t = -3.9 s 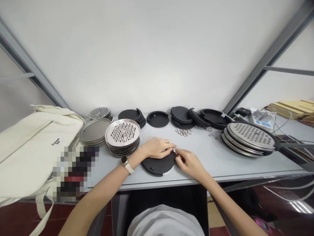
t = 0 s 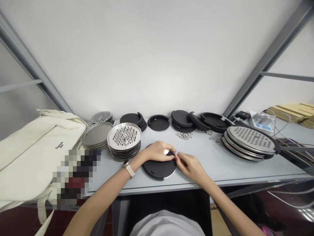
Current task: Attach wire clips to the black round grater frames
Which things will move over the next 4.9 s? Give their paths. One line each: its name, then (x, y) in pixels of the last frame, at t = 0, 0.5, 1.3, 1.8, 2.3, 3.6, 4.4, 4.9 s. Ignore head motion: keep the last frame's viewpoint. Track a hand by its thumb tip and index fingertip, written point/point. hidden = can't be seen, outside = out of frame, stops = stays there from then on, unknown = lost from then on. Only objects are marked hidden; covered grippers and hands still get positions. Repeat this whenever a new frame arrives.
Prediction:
right hand: (177, 158)/(181, 165) (177, 157)/(183, 164) (177, 155)/(180, 161) (177, 157)/(181, 163) (177, 156)/(180, 162) (177, 157)/(181, 164) (177, 157)/(183, 164) (181, 152)/(186, 159)

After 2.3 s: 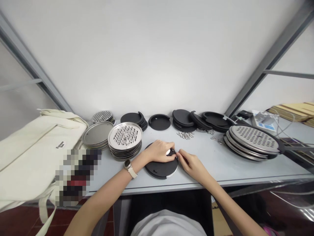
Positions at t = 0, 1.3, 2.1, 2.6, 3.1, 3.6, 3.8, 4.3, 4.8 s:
right hand: (179, 155)/(181, 162) (178, 157)/(183, 164) (178, 157)/(185, 164) (183, 152)/(187, 159) (179, 155)/(183, 161) stops

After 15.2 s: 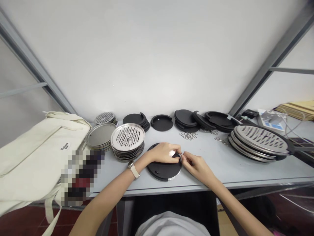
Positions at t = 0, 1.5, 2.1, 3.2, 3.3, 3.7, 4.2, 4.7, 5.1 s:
left hand: (178, 159)/(179, 156) (178, 159)/(179, 157) (178, 160)/(180, 155) (179, 158)/(182, 147) (179, 158)/(179, 149) (179, 159)/(177, 154) stops

